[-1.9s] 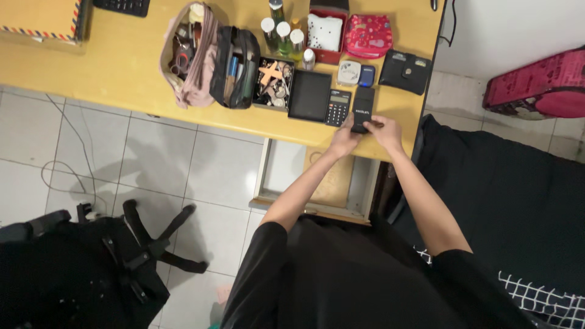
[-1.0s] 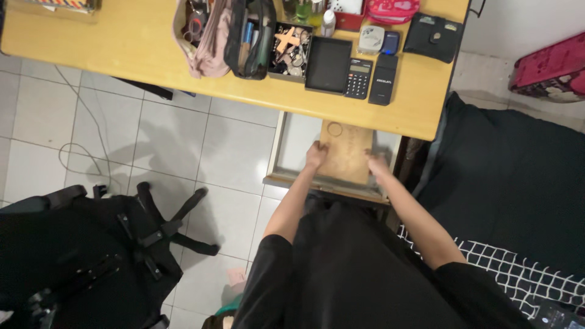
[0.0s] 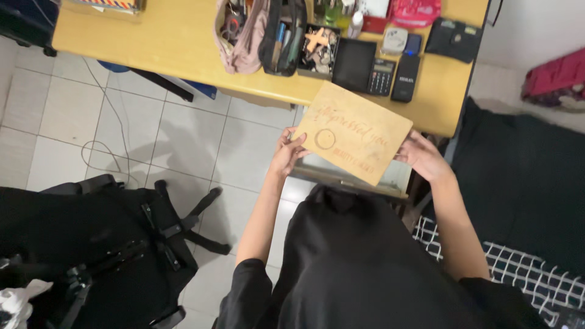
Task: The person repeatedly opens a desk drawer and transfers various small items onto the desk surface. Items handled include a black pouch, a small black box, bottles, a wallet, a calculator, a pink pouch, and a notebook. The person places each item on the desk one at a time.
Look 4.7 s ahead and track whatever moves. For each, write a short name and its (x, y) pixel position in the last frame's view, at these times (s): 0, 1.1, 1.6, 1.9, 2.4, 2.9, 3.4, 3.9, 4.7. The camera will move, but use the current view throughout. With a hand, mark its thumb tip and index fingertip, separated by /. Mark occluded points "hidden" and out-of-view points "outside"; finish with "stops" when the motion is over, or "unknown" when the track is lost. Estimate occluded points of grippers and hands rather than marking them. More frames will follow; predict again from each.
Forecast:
flat brown envelope with red lettering: (353, 133) outside outside outside hidden hidden hidden hidden hidden
white desk drawer: (352, 169) (352, 169) (352, 169) (352, 169) (352, 169) (352, 169) (356, 153) (355, 158) (353, 168)
stack of pink and white packets and notebooks: hidden hidden hidden hidden hidden hidden hidden (334, 111) (346, 113)
left hand: (303, 135)/(301, 129) outside outside outside (290, 82)/(291, 73) (341, 133)/(337, 117) (307, 129)/(300, 118) (302, 139)/(296, 129) (336, 119)/(332, 101)
right hand: (407, 144)/(397, 126) outside outside outside (384, 63)/(380, 63) (369, 137)/(375, 121) (408, 146)/(414, 150) (404, 159)/(410, 161) (370, 107)/(369, 106)

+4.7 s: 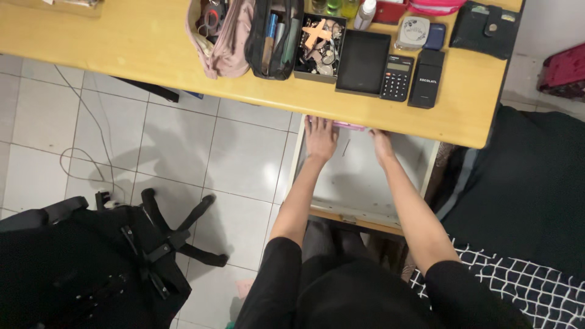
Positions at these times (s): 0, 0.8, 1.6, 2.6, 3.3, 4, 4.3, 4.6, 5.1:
stack of pink and white packets and notebooks: (346, 125) (346, 146) (366, 156) (353, 172) outside outside outside outside outside
left hand: (334, 134)/(329, 114) (330, 148)/(318, 139) (348, 152)/(337, 147) (326, 180)/(316, 157) outside outside outside outside outside
right hand: (372, 118)/(371, 116) (361, 153)/(374, 138) (378, 162)/(392, 156) (382, 177)/(379, 155) outside outside outside outside outside

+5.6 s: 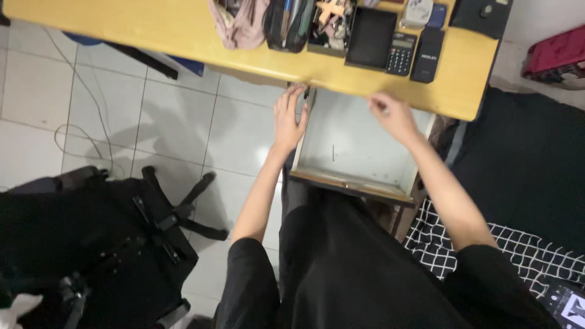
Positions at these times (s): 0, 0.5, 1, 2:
thin black hairpin: (333, 153) (338, 161) (367, 124) hidden
left hand: (306, 109)/(304, 90) (305, 148)/(305, 133) (304, 120)/(308, 106) (310, 132)/(300, 114)
right hand: (371, 107)/(369, 102) (337, 161)/(343, 154) (372, 133)/(370, 131) (417, 144)/(426, 136)

